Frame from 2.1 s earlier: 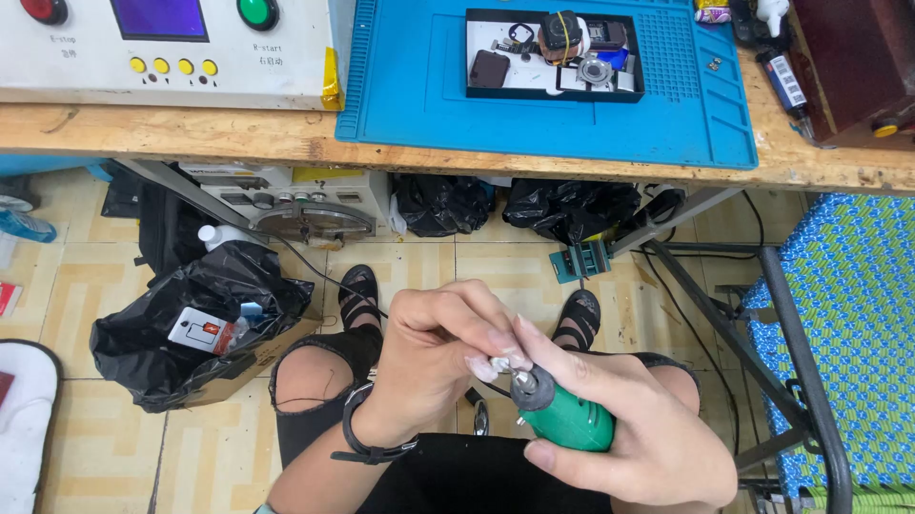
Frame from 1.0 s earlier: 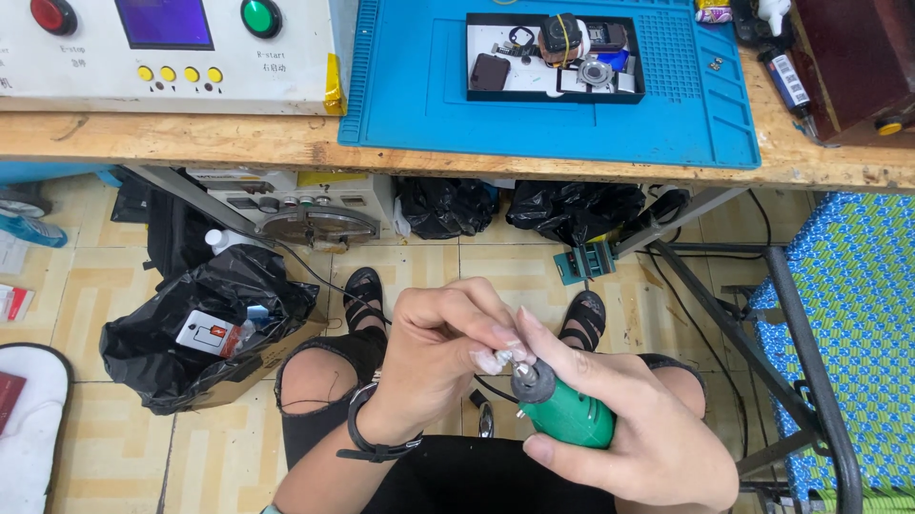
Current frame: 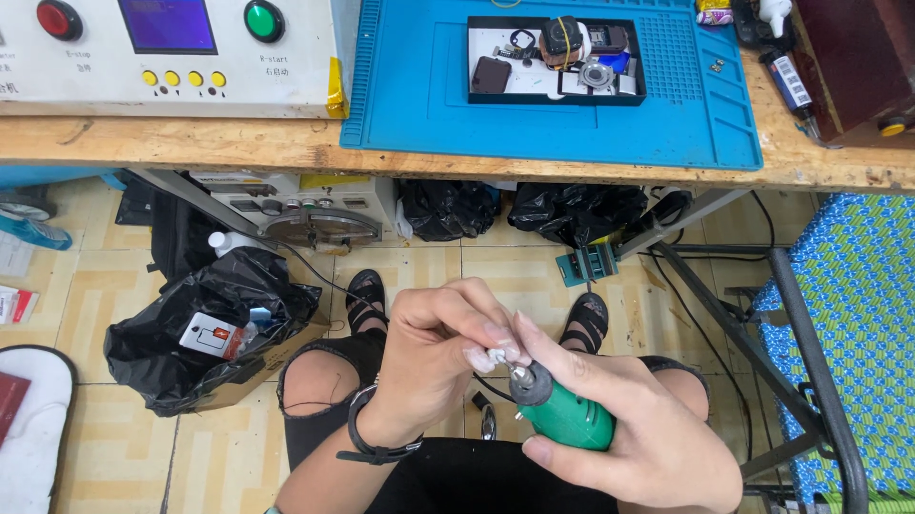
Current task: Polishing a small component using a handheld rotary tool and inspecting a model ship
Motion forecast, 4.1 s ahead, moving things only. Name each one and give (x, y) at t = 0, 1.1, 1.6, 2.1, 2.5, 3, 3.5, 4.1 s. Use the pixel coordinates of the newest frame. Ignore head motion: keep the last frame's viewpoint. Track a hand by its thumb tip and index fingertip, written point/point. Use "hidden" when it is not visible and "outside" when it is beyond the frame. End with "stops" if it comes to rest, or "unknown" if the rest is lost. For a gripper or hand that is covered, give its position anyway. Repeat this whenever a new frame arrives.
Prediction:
green rotary tool: (560, 408) (564, 407) (564, 409) (565, 410) (566, 409) (565, 410) (563, 406) (497, 317)
small metal ornament: (497, 354) (505, 349) (507, 352) (506, 352) (506, 350) (506, 349) (501, 346) (253, 171)
left hand: (488, 355)/(495, 343) (505, 361)/(493, 346) (510, 363)/(497, 348) (508, 362)/(495, 346) (508, 362)/(495, 346) (506, 360)/(493, 345) (500, 355)/(485, 342) (240, 183)/(256, 167)
right hand: (526, 449)/(517, 317) (529, 444)/(528, 309) (530, 448)/(524, 318) (531, 447)/(523, 317) (530, 445)/(526, 310) (530, 449)/(521, 318) (526, 444)/(519, 311) (466, 298)/(466, 294)

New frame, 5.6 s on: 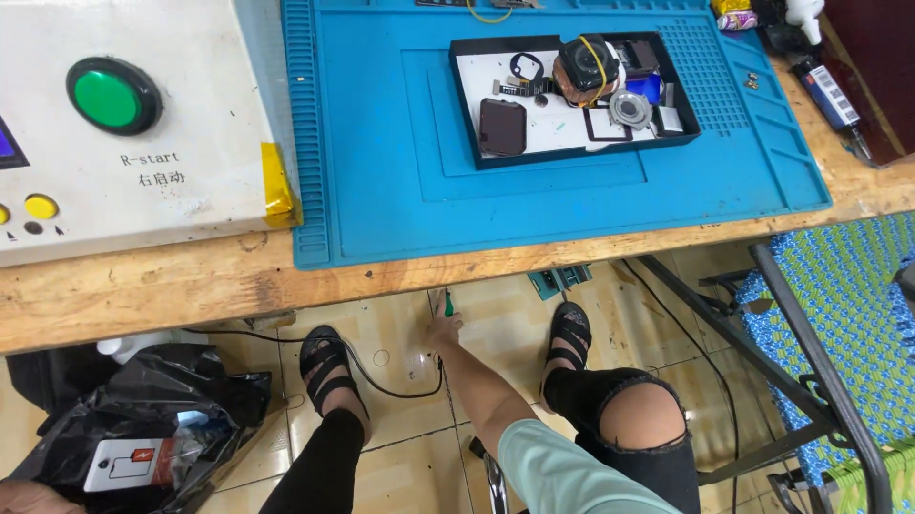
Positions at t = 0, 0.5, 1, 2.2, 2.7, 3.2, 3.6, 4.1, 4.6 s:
green rotary tool: (446, 311) (454, 333) (468, 338) stops
right hand: (427, 324)/(447, 293) (456, 330)/(460, 349) outside outside outside outside outside outside outside

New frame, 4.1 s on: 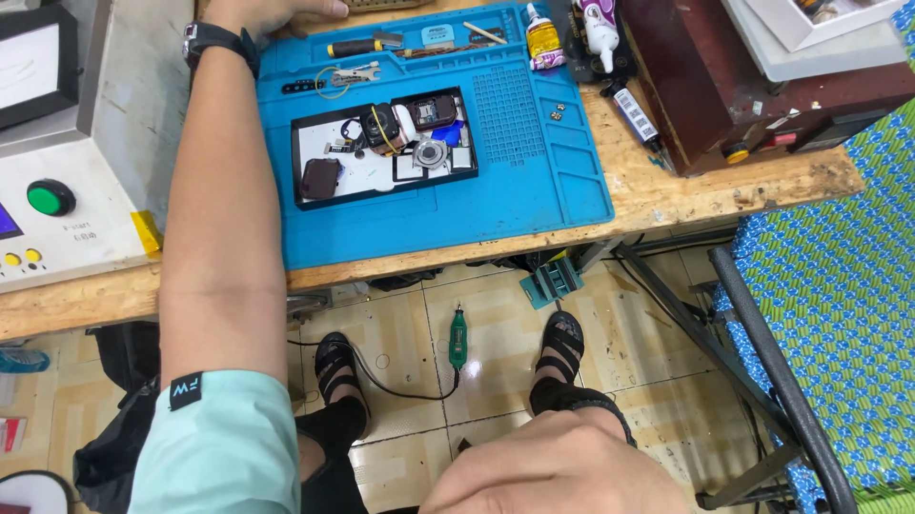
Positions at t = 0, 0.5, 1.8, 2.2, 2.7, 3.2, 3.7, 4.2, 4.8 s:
small metal ornament: hidden hidden (416, 292) (368, 373) (395, 328) (384, 345) (385, 336) (391, 347) (391, 392)
wooden model ship: (383, 3) outside (337, 255) (307, 310) (315, 319) (327, 368) (345, 376) (327, 388) (354, 366)
left hand: (344, 11)/(319, 2) outside (360, 335)/(319, 250) (339, 322)/(319, 321) (321, 349)/(326, 307) (328, 407)/(312, 340) (304, 406)/(325, 338) (311, 394)/(320, 340) (351, 408)/(358, 332)
right hand: outside (457, 385)/(442, 372) (414, 297)/(402, 285) (362, 371)/(355, 359) (393, 329)/(410, 311) (382, 351)/(402, 349) (395, 344)/(400, 336) (397, 356)/(412, 338) (391, 396)/(411, 323)

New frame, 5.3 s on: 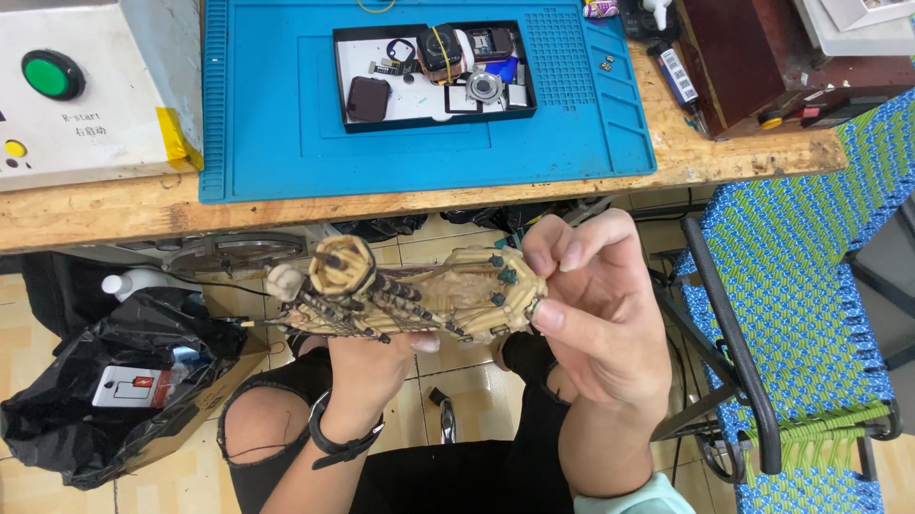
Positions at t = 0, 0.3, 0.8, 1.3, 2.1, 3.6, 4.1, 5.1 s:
small metal ornament: (532, 308) (538, 314) (527, 305) (531, 305) (528, 306) (519, 351) stops
wooden model ship: (417, 298) (420, 299) (418, 289) (424, 282) (438, 268) (458, 289) (454, 297) (447, 297)
left hand: (434, 328)/(406, 298) (445, 336)/(410, 281) (439, 325)/(426, 288) (440, 328)/(435, 304) (434, 314)/(453, 277) (442, 338)/(485, 305) (439, 342)/(469, 316) (439, 341)/(459, 291)
right hand: (537, 313)/(575, 268) (542, 318)/(570, 312) (533, 313)/(547, 307) (545, 309)/(543, 295) (535, 309)/(579, 281) (519, 360)/(542, 334) (525, 370)/(555, 346) (523, 363)/(540, 343)

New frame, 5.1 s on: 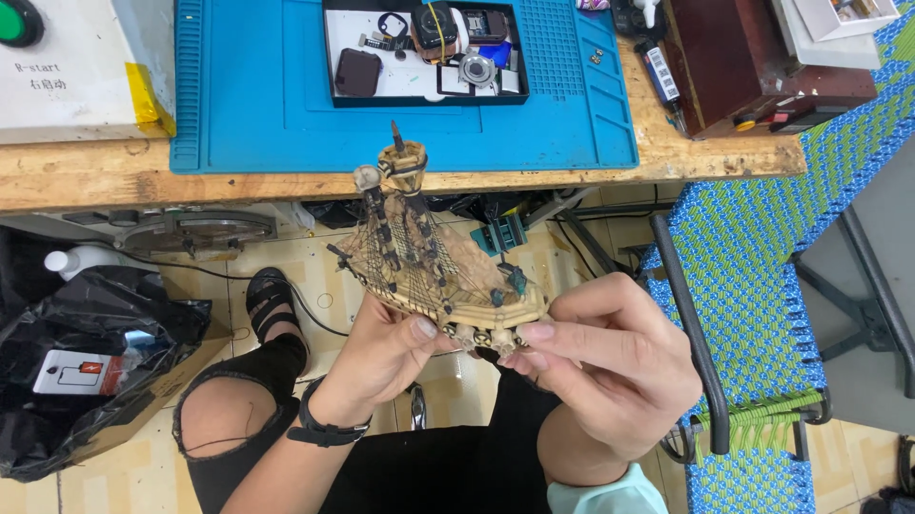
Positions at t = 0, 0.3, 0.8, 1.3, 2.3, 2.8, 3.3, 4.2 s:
small metal ornament: (520, 338) (524, 336) (524, 339) (550, 336) (536, 324) (529, 321) (526, 327) (520, 337)
wooden model ship: (437, 278) (441, 275) (441, 277) (424, 295) (429, 275) (425, 273) (434, 275) (432, 277)
left hand: (430, 323)/(449, 273) (429, 321)/(451, 272) (430, 323)/(449, 274) (442, 345)/(438, 308) (427, 330)/(433, 331) (432, 326)/(435, 279) (432, 322)/(442, 270) (433, 324)/(445, 278)
right hand: (521, 344)/(540, 324) (522, 345)/(572, 312) (520, 346)/(547, 329) (547, 342)/(571, 329) (544, 323)/(557, 310) (540, 316)/(550, 314) (539, 333)/(547, 312) (520, 343)/(549, 327)

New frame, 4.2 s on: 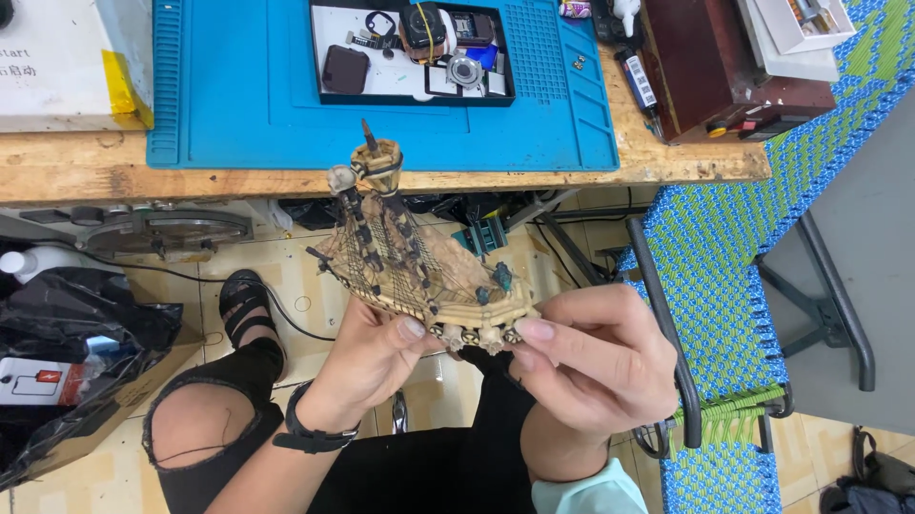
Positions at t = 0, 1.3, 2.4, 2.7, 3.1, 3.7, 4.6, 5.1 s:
small metal ornament: (512, 334) (507, 359) (519, 353) (526, 354) (531, 347) (531, 324) (544, 146) (542, 145)
wooden model ship: (419, 277) (429, 291) (425, 288) (424, 292) (423, 288) (416, 278) (330, 231) (341, 241)
left hand: (421, 324)/(432, 277) (412, 332)/(449, 283) (424, 337)/(438, 325) (425, 342)/(439, 319) (423, 339)/(434, 280) (425, 326)/(420, 259) (356, 278)/(348, 257) (373, 282)/(275, 312)
right hand: (511, 340)/(541, 323) (512, 374)/(591, 372) (532, 355)/(542, 345) (527, 370)/(552, 344) (536, 345)/(558, 342) (544, 330)/(557, 312) (554, 143)/(548, 148) (520, 293)/(486, 184)

